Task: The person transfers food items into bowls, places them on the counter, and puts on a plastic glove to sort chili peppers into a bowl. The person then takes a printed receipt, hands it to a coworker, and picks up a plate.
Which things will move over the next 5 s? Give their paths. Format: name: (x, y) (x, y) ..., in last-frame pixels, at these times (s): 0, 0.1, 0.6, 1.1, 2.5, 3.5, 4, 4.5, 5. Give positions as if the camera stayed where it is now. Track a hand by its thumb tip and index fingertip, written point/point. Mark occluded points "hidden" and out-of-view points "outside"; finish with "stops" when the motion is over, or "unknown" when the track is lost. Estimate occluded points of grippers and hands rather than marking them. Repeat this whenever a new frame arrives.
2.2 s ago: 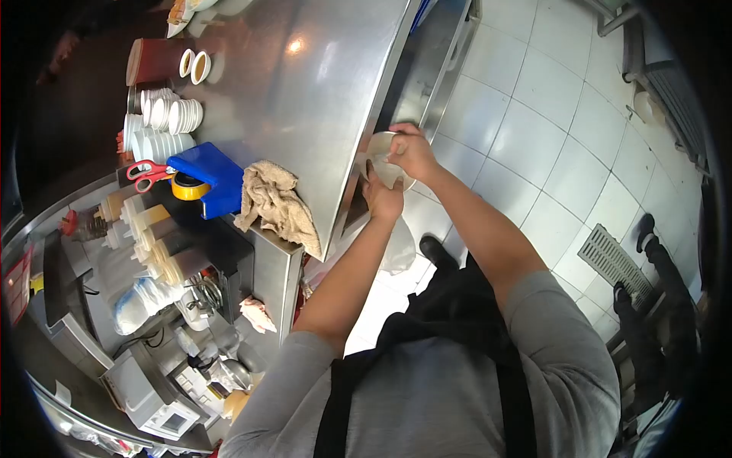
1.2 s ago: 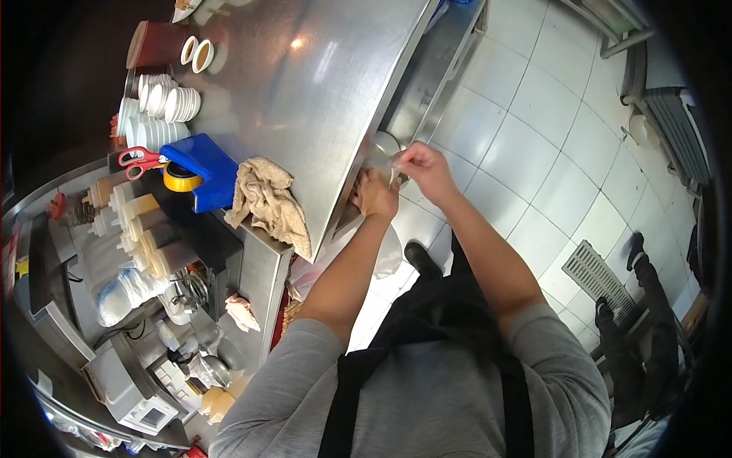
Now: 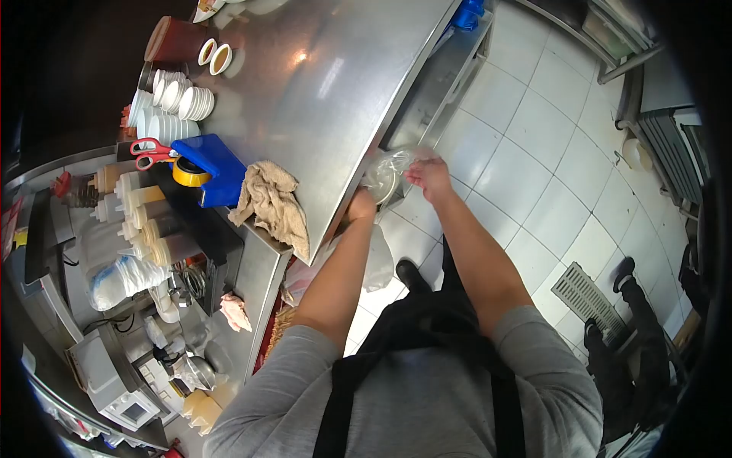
white round tub: (383, 177) (383, 173) (377, 168) (369, 184) (369, 184) hidden hidden hidden hidden
clear plastic glove: (395, 167) (392, 170) (500, 160) (403, 349) (273, 410) (224, 430) (202, 359) (199, 366) (190, 399)
left hand: (366, 182)/(360, 173) (387, 188)/(380, 169) (391, 186)/(364, 180) (397, 333)/(396, 324) (260, 412)/(260, 415) (266, 444)/(254, 443) (267, 444)/(262, 443) (213, 406)/(214, 406) (204, 385)/(206, 384)
right hand: (412, 161)/(413, 156) (404, 166)/(401, 163) (557, 160)/(559, 159) (415, 344)/(423, 338) (275, 397)/(257, 395) (210, 425)/(213, 421) (193, 370)/(192, 360) (190, 370)/(187, 358) (187, 395)/(185, 392)

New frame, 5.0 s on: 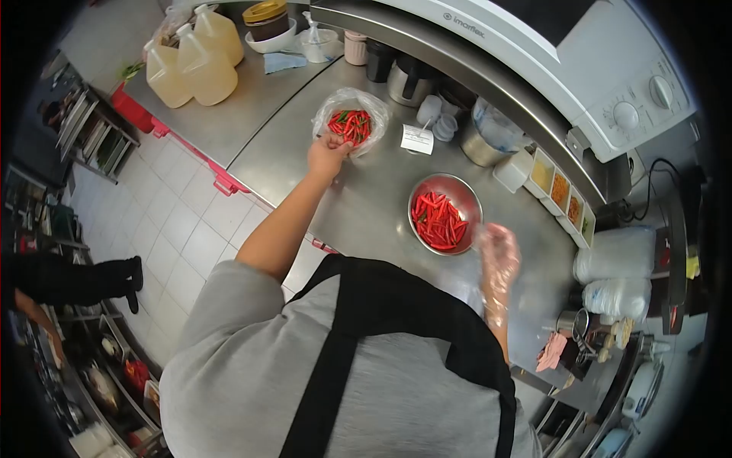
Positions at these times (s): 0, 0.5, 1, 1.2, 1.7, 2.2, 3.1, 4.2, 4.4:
clear plastic glove: (498, 266) (433, 242) (455, 261) (503, 275) (515, 300) (528, 286) (508, 282) (492, 268) (487, 258)
plastic bag of chilies: (350, 123) (350, 123) (350, 123) (350, 123) (361, 132) (359, 132) (352, 137) stops
red chili pepper: hidden (398, 196) (434, 215) hidden hidden hidden hidden hidden hidden
red chili pepper: hidden hidden hidden hidden hidden hidden (417, 165) (468, 235) (460, 229)
left hand: (350, 146)/(344, 144) (403, 202)/(401, 199) (440, 216)/(440, 217) (426, 182)/(419, 161) (334, 135)/(336, 129) (356, 157)/(359, 152) (420, 170)/(421, 162) (468, 242)/(466, 234) (459, 236)/(459, 227)
right hand: (484, 233)/(487, 226) (406, 220)/(407, 221) (431, 244)/(430, 243) (491, 245)/(491, 243) (514, 274)/(514, 276) (525, 260)/(533, 254) (495, 251)/(499, 239) (475, 242)/(476, 235) (470, 236)/(466, 230)

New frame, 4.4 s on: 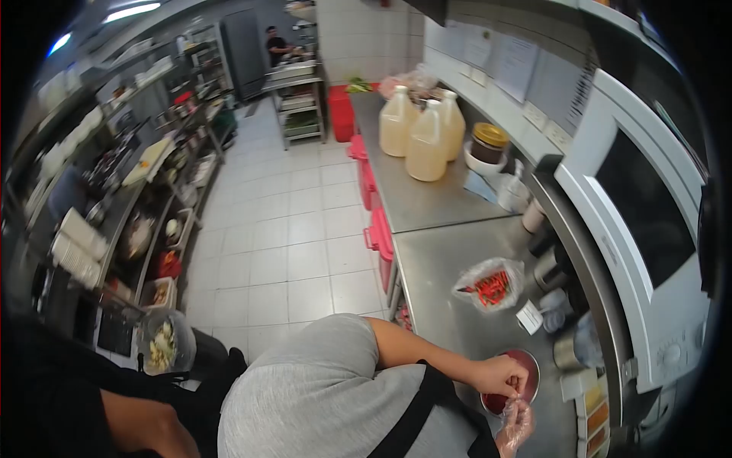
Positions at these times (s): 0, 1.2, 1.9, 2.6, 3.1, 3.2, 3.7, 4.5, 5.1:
clear plastic glove: (515, 427) (528, 427) (514, 432) (512, 430) (513, 444) (511, 438) (533, 445) (529, 425) (516, 412)
red chili pepper: (515, 395) (531, 394) (519, 397) (518, 396) (516, 408) (518, 405) hidden hidden hidden
left hand: (512, 398)/(516, 392) (523, 395)/(530, 392) (516, 395)/(525, 395) (512, 397)/(518, 391) (511, 410)/(522, 401) (513, 408)/(518, 402) (513, 331)/(523, 326) (495, 301)/(501, 297) (524, 365)/(527, 360)
right hand: (516, 404)/(516, 400) (530, 401)/(528, 401) (517, 403)/(518, 399) (527, 401)/(515, 399) (525, 415)/(519, 414) (521, 410)/(519, 408) (542, 421)/(542, 419) (532, 399)/(535, 395) (519, 382)/(527, 375)

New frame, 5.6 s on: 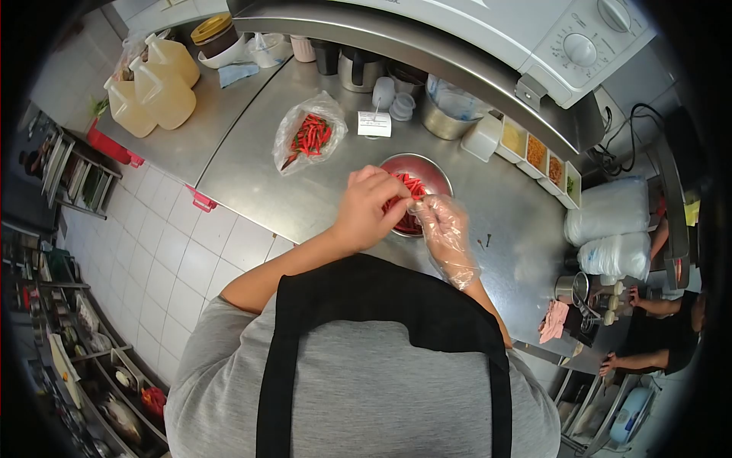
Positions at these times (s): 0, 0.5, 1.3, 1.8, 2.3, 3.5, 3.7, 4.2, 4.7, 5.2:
clear plastic glove: (447, 237) (509, 247) (466, 220) (442, 250) (509, 268) (529, 315) (528, 311) (497, 304) (471, 280) (446, 243)
red chili pepper: hidden hidden (378, 157) (401, 202) hidden hidden hidden hidden hidden hidden
white order ticket: hidden hidden hidden hidden hidden (536, 258) (408, 143) (379, 125) (374, 128) (374, 128)
left hand: (406, 202)/(403, 197) (352, 164)/(351, 148) (375, 156)/(375, 150) (393, 199)/(390, 191) (451, 203)/(453, 194) (539, 262)/(548, 252) (410, 144)/(406, 127) (373, 127)/(363, 106) (311, 135)/(312, 126) (402, 202)/(399, 192)
right hand: (420, 204)/(421, 205) (502, 218)/(499, 214) (439, 192)/(440, 171) (412, 221)/(410, 220) (498, 240)/(499, 237) (524, 300)/(527, 292) (523, 296)/(527, 288) (491, 284)/(497, 274) (461, 249)/(468, 238) (416, 221)/(416, 202)

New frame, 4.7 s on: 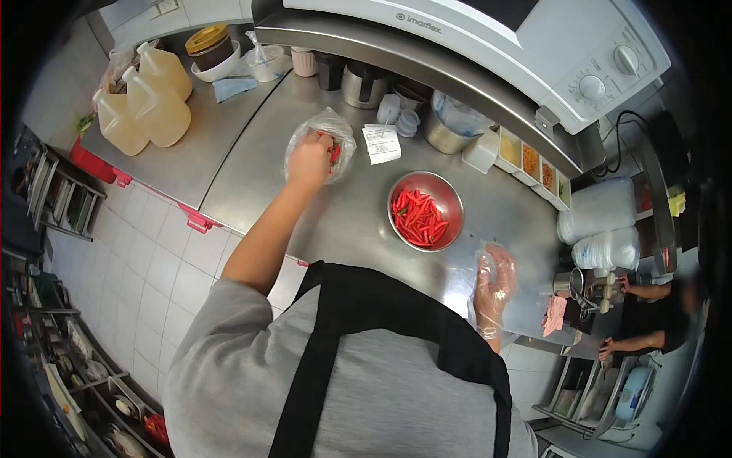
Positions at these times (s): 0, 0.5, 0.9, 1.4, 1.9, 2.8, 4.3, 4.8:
clear plastic glove: (493, 286) (479, 260) (517, 284) (546, 294) (552, 300) (545, 301) (492, 286) (484, 289)
red chili pepper: hidden (437, 211) (469, 250) (499, 242) (502, 251) (498, 253) (464, 238) (448, 231)
left hand: (327, 155)/(328, 145) (431, 221)/(427, 211) (467, 254)/(469, 248) (493, 253)/(497, 248) (493, 259)/(500, 252) (493, 258)/(498, 250) (467, 245)/(465, 237) (441, 231)/(443, 227)
right hand: (482, 260)/(487, 249) (444, 238)/(443, 221) (475, 262)/(465, 261) (499, 261)/(493, 253) (509, 267)/(499, 266) (503, 261)/(499, 258) (467, 245)/(470, 237) (460, 252)/(456, 246)

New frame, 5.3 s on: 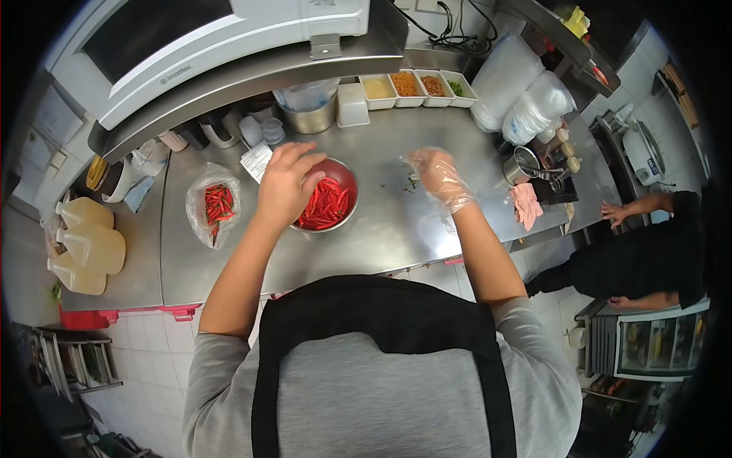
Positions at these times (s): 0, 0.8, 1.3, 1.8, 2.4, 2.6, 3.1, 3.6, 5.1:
clear plastic glove: (439, 180) (507, 187) (503, 174) (509, 136) (451, 132) (480, 162) (480, 162) (480, 162) hidden
printed paper receipt: outside outside (508, 12) (449, 97) (373, 92) (397, 100) (453, 130) hidden hidden
printed paper receipt: hidden hidden hidden hidden hidden hidden (461, 102) (453, 147) outside
left hand: (320, 173)/(321, 155) outside (596, 2)/outside (475, 152)/(469, 111) (427, 136)/(401, 97) (443, 159)/(413, 103) (460, 94)/(459, 82) (439, 129)/(441, 124) outside
right hand: (415, 164)/(410, 157) (486, 176)/(477, 178) (486, 161)/(462, 158) (473, 112)/(465, 115) (459, 201)/(456, 168) (483, 148)/(482, 124) (507, 134)/(499, 123) unknown

